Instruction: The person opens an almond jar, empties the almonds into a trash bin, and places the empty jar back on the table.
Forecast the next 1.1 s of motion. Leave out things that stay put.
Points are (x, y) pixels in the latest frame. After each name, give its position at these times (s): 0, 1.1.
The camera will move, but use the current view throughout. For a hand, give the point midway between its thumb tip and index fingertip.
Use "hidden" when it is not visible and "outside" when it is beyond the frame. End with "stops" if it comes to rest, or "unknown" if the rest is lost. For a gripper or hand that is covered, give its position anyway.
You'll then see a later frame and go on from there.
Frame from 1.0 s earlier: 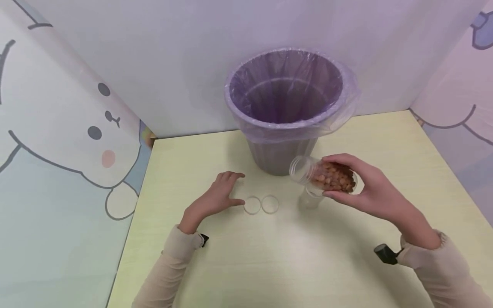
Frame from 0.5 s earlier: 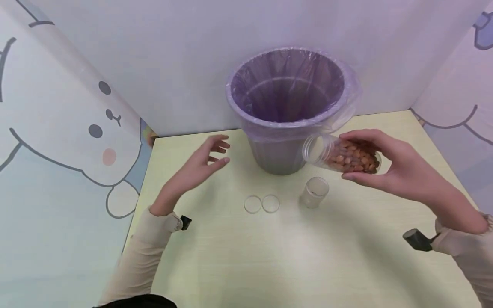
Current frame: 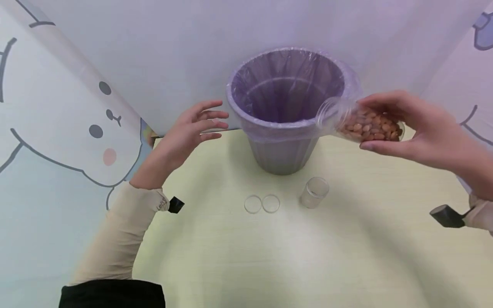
clear plastic almond jar: (361, 122) (366, 69)
left hand: (219, 109) (232, 95)
right hand: (371, 127) (371, 68)

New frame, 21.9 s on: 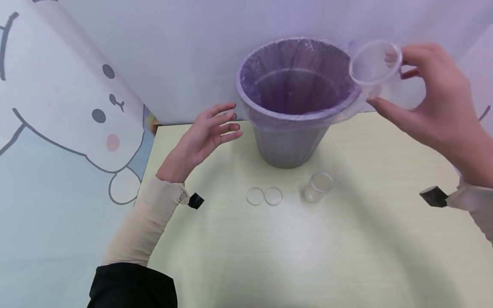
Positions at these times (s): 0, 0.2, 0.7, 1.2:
clear plastic almond jar: (377, 70) (389, 86) (397, 133) (369, 173)
left hand: (233, 108) (227, 115) (217, 141) (213, 158)
right hand: (384, 75) (394, 95) (394, 142) (369, 179)

